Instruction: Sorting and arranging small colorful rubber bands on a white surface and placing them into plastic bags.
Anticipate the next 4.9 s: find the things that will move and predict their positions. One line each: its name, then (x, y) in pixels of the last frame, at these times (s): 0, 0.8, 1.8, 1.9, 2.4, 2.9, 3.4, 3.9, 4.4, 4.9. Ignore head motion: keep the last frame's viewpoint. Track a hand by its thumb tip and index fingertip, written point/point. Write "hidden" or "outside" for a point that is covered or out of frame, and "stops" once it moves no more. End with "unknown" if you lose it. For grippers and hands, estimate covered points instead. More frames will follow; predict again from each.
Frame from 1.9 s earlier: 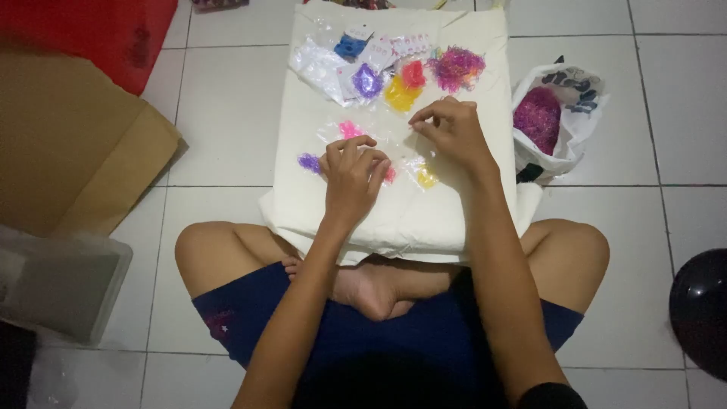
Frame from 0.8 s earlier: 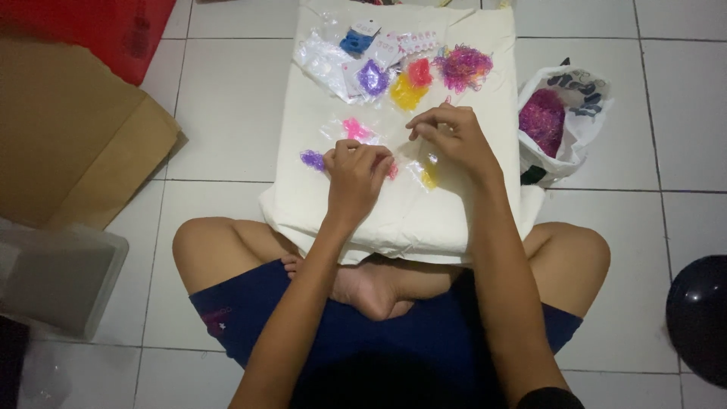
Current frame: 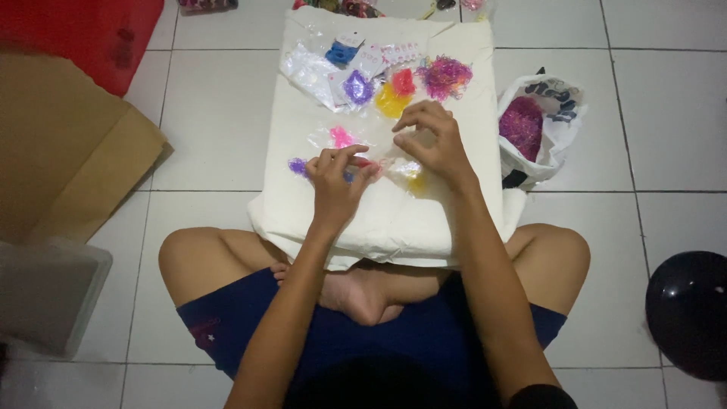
left hand: (380, 166)/(369, 149) (377, 161)/(364, 150) (373, 166)/(362, 142) (373, 166)/(361, 142) (375, 166)/(364, 143) (375, 166)/(364, 143) (374, 167)/(364, 145) (304, 160)/(290, 142) (353, 170)/(328, 155) (390, 175)/(371, 147)
right hand: (391, 138)/(394, 129) (458, 106)/(454, 91) (446, 110)/(440, 111) (448, 109)/(441, 110) (440, 114)/(436, 118) (444, 112)/(440, 116) (448, 112)/(439, 112) (443, 114)/(439, 114) (445, 113)/(438, 118) (442, 118)/(435, 123)

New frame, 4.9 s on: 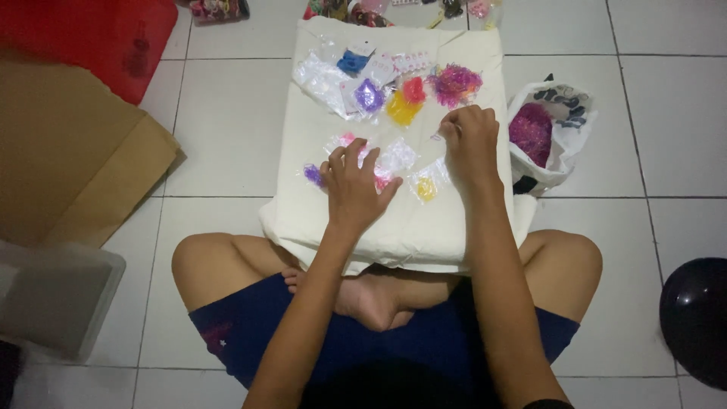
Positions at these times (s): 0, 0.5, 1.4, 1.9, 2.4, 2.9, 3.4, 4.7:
small clear bag of purple rubber bands: (312, 174) (312, 174) (312, 174) (312, 174) (319, 175) (299, 164) (375, 178) (376, 182)
left hand: (397, 179)/(379, 151) (398, 176)/(383, 152) (395, 173)/(379, 140) (324, 162)/(313, 138) (327, 188)/(306, 154) (319, 165)/(297, 144) (390, 183)/(379, 153) (390, 191)/(384, 157)
right hand: (448, 124)/(442, 128) (414, 144)/(412, 148) (465, 113)/(459, 105) (438, 134)/(435, 135) (439, 134)/(438, 138) (440, 134)/(436, 140) (418, 143)/(418, 144) (413, 161)/(408, 157)

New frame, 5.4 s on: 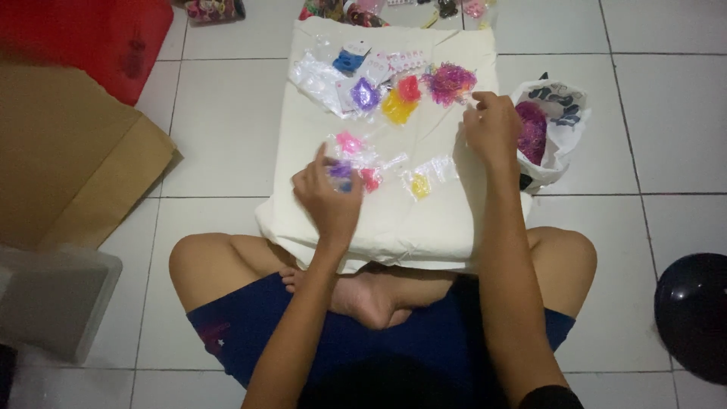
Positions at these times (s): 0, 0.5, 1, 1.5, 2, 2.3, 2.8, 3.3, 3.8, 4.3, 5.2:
small clear bag of red rubber bands: (373, 176) (373, 176) (384, 175) (384, 176) (392, 195) stops
small clear bag of purple rubber bands: (341, 172) (325, 167) (322, 167) (318, 168) stops
small clear bag of blue rubber bands: (345, 186) (345, 186) (345, 186) (345, 186) (345, 186) (345, 186) (345, 186) (345, 186) (345, 186) (364, 199) (366, 199)
left hand: (355, 173)/(328, 143) (340, 169)/(312, 142) (385, 179)/(365, 160) (384, 179)/(365, 154) (395, 189)/(378, 151) (396, 188)/(382, 157) (395, 188)/(381, 160) (401, 186)/(372, 152) (345, 166)/(339, 150) (361, 169)/(353, 169) (366, 173)/(354, 171)
right hand: (472, 112)/(477, 98) (460, 115)/(458, 116) (445, 128)/(444, 123) (452, 126)/(451, 118) (444, 126)/(439, 126) (431, 157)/(432, 155) (422, 144)/(413, 147) (423, 136)/(422, 138) (424, 131)/(423, 134) (437, 121)/(435, 123) (375, 160)/(372, 160)

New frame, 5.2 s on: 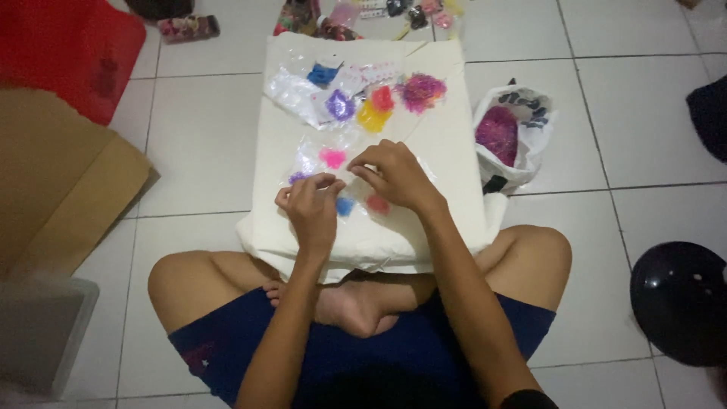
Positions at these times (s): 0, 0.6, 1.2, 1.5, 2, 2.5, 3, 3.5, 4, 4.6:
small clear bag of blue rubber bands: (344, 203) (344, 189) (344, 180) (350, 183) (348, 185) (339, 185) (334, 185) (342, 183) stops
left hand: (348, 181)/(336, 179) (350, 181)/(335, 171) (342, 179)/(330, 172) (352, 186)/(339, 176) (354, 188)/(345, 178) (349, 185)/(334, 169) (344, 183)/(319, 154) (349, 185)/(329, 162) (303, 178)/(277, 163) (322, 177)/(306, 164)
right hand: (356, 167)/(352, 168) (351, 154)/(349, 157) (376, 153)/(379, 140) (362, 171)/(364, 161) (364, 172)/(366, 170) (449, 114)/(455, 98) (437, 113)/(437, 112) (393, 148)/(389, 146) (398, 150)/(394, 148) (397, 146)/(396, 144)

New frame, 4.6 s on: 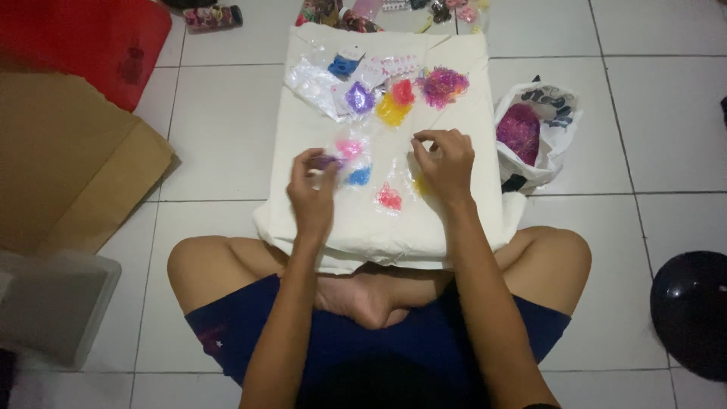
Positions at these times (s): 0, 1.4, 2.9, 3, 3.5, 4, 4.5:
small clear bag of purple rubber bands: (328, 162) (366, 177) (349, 169) (346, 170) (336, 174) (330, 179) (318, 178)
left hand: (339, 165)/(324, 151) (375, 185)/(366, 166) (350, 173)/(343, 158) (341, 167)/(341, 156) (328, 162)/(313, 157) (320, 172)/(325, 159) (329, 174)/(324, 160)
right hand: (416, 137)/(415, 135) (397, 151)/(380, 158) (445, 153)/(443, 138) (439, 164)/(441, 147) (446, 108)/(456, 97) (446, 110)/(443, 111) (450, 118)/(448, 112)

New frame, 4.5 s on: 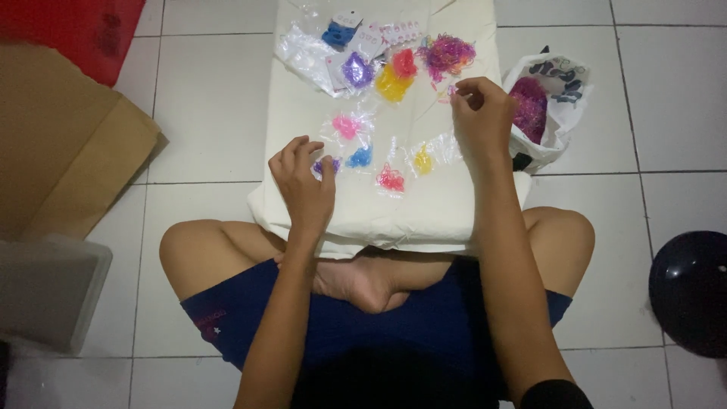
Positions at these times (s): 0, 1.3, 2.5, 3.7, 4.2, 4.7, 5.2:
left hand: (328, 161)/(322, 147) (401, 169)/(376, 143) (398, 169)/(379, 147) (404, 177)/(388, 147) (394, 166)/(382, 148) stops
right hand: (457, 99)/(454, 93) (447, 103)/(445, 99) (407, 143)/(403, 139) (414, 155)/(414, 154) (437, 96)/(439, 90) (434, 106)/(435, 105) (416, 152)/(411, 150)

